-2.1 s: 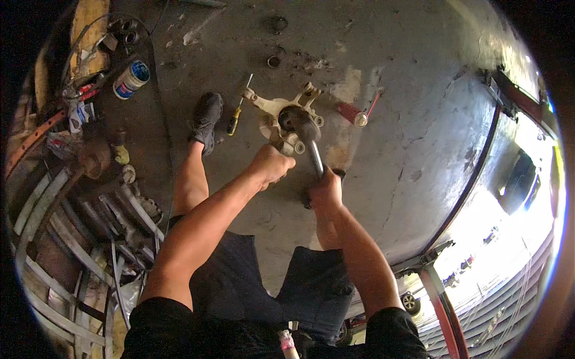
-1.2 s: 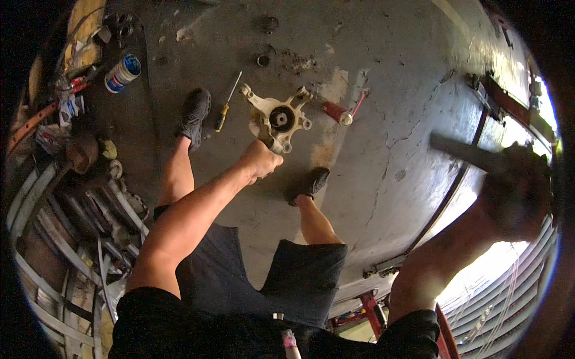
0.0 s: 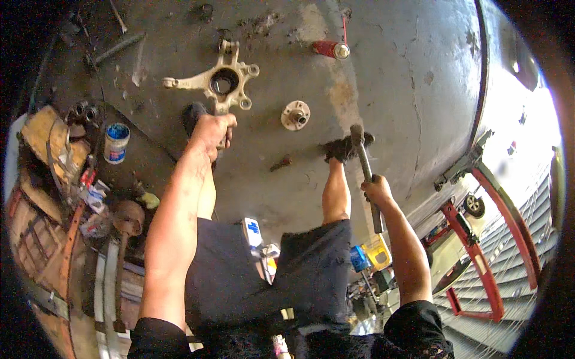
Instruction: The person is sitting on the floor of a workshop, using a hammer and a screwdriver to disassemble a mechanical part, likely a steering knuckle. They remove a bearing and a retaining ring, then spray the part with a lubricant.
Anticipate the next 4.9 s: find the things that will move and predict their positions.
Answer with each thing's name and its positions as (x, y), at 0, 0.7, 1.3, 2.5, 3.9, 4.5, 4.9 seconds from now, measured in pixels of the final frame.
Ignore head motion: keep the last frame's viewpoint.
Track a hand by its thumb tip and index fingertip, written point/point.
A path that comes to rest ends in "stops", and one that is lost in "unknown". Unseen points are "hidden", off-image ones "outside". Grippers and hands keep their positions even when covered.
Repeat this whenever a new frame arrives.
cast metal steering knuckle: (223, 82) (239, 76) (230, 77) (235, 74) (225, 69) (221, 70) (217, 74)
metal-handled sledgehammer: (365, 166) (332, 131) (333, 124) (336, 121) (334, 124) (336, 126) (337, 127)
left hand: (235, 121)/(234, 127) (221, 114)/(217, 113) (201, 105)/(197, 95) (212, 94)/(203, 79) (210, 49)/(202, 43) (199, 57)/(190, 50) (191, 67)/(182, 61)
right hand: (363, 185)/(366, 186) (322, 146)/(329, 147) (326, 128)/(336, 128) (327, 125)/(336, 125) (326, 120)/(338, 128) (329, 122)/(341, 130) (329, 124)/(341, 132)

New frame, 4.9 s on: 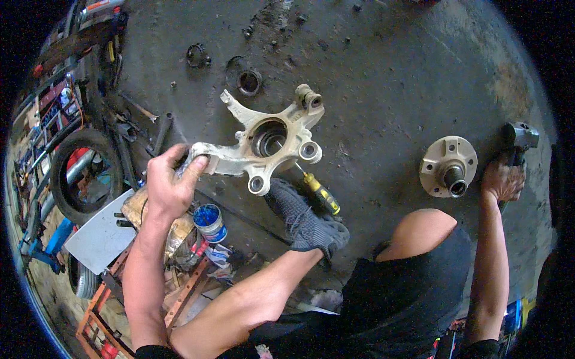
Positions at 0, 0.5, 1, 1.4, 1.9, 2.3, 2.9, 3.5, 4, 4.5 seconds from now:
cast metal steering knuckle: (268, 141) (269, 136) (271, 137) (278, 148) (290, 155) (301, 136) (288, 128) (275, 123) (263, 112) (262, 107)
metal-handled sledgehammer: (515, 156) (515, 154) (515, 152) (515, 151) (515, 152) (512, 152) (511, 152) (509, 149) stops
left hand: (203, 160)/(196, 151) (211, 161)/(202, 156) (216, 160)/(208, 152) (251, 213)/(237, 173) (252, 201)/(249, 163) (214, 99)/(211, 95) (195, 107)/(194, 97) (189, 110)/(188, 124) (200, 125)/(207, 144) (225, 134)/(229, 143)
right hand: (504, 152)/(520, 163) (503, 148)/(522, 160) (505, 146)/(523, 157) (506, 147)/(524, 157) (505, 149)/(520, 160) (504, 148)/(522, 157) (501, 146)/(519, 157) stops

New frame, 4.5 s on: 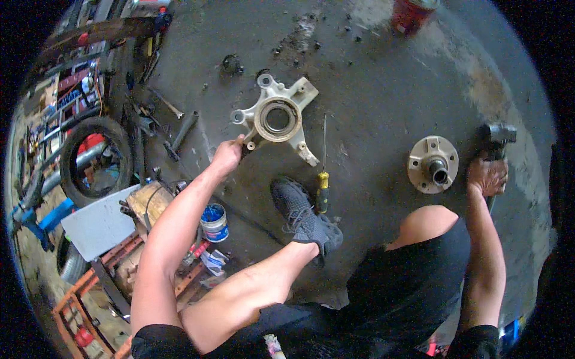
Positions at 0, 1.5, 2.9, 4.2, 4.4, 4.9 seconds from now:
cast metal steering knuckle: (277, 118) (269, 119) (245, 125) (253, 116) (249, 115) (236, 107)
metal-handled sledgehammer: (493, 154) (496, 151) (274, 119) (356, 96) (370, 100) (353, 107)
left hand: (243, 136)/(244, 147) (285, 143)/(255, 121) (283, 130)/(245, 120) (289, 125)/(255, 118) (285, 124)/(251, 118) (247, 139)/(234, 137)
right hand: (484, 152)/(501, 160) (487, 146)/(505, 154) (266, 131)/(287, 124) (343, 100)/(352, 103) (356, 100)/(366, 104) (342, 91)/(364, 97)

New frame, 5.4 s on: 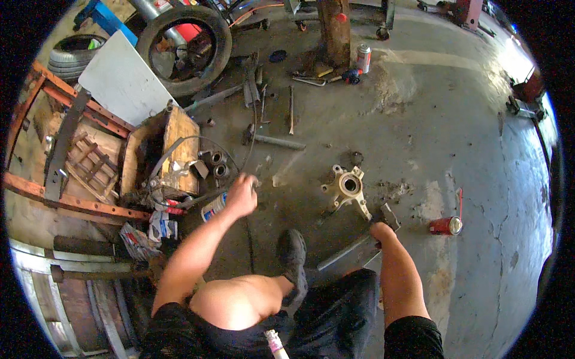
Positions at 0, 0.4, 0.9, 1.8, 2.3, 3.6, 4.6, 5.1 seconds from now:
cast metal steering knuckle: (349, 186) (349, 186) (349, 186) (349, 186) (349, 186) (353, 188) (354, 198) (357, 196)
metal-handled sledgehammer: (368, 235) (380, 234) (389, 240) (388, 231) (388, 221) (394, 209) stops
black-handled snap ring pliers: hidden hidden hidden (300, 73) (330, 98) (369, 198) (361, 208) (364, 207)
left hand: (253, 189)/(253, 182) (281, 110)/(281, 103) (316, 78)/(310, 76) (307, 66)/(304, 70) (319, 107)/(319, 109) (347, 207)/(357, 174) (347, 219)/(343, 191) (347, 218)/(343, 190)
right hand: (371, 229)/(374, 234) (382, 222)/(387, 234) (386, 236)/(394, 235) (382, 228)/(395, 229) (384, 215)/(395, 220) (353, 211)/(366, 203) (351, 237)/(364, 214) (359, 235)/(368, 216)

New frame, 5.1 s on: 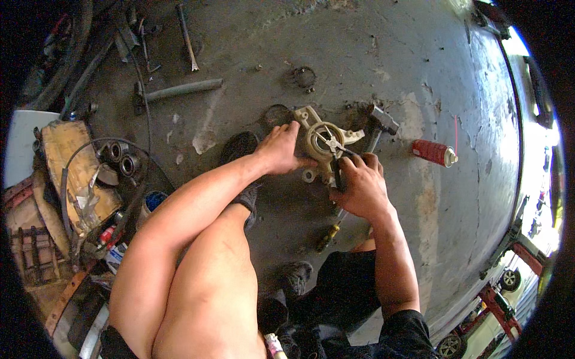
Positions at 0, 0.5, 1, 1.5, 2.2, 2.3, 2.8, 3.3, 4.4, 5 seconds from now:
black-handled snap ring pliers: (335, 150) (339, 149) (339, 150) (338, 151) (333, 171) (328, 152) (327, 153) (331, 165) (333, 176) (324, 158)
left hand: (313, 166)/(294, 125) (316, 167)/(295, 122) (315, 153)/(304, 117) (320, 138)/(329, 130) (324, 163)/(337, 149) (332, 183)/(355, 167) (331, 178)/(354, 160) (327, 183)/(355, 154) (320, 183)/(346, 154) (331, 205)/(360, 175)
right hand: (338, 191)/(344, 162) (340, 191)/(347, 156) (341, 196)/(348, 159) (340, 198)/(346, 163) (329, 206)/(340, 168) (327, 206)/(336, 170) (325, 207)/(340, 169) (328, 200)/(346, 161) (325, 202)/(354, 166) (320, 210)/(345, 169)

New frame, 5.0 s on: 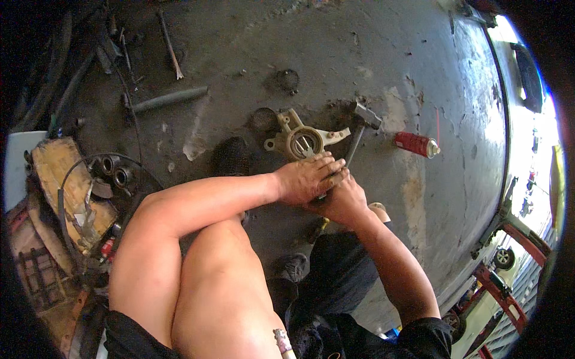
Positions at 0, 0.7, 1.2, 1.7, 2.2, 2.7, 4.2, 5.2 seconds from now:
black-handled snap ring pliers: (310, 157) (321, 162) (320, 164) (317, 163) (318, 162) (317, 160) (317, 163) (318, 165)
left hand: (320, 201)/(345, 172) (324, 189)/(346, 163) (326, 184)/(343, 158) (323, 199)/(342, 153) (314, 189)/(349, 150) (323, 191)/(351, 149) (317, 193)/(341, 151) (326, 178)/(339, 154)
right hand: (310, 206)/(331, 166) (314, 200)/(340, 151) (315, 207)/(340, 152) (313, 206)/(344, 151) (316, 203)/(341, 156) (313, 203)/(336, 153) (314, 201)/(337, 157) (322, 192)/(337, 159)

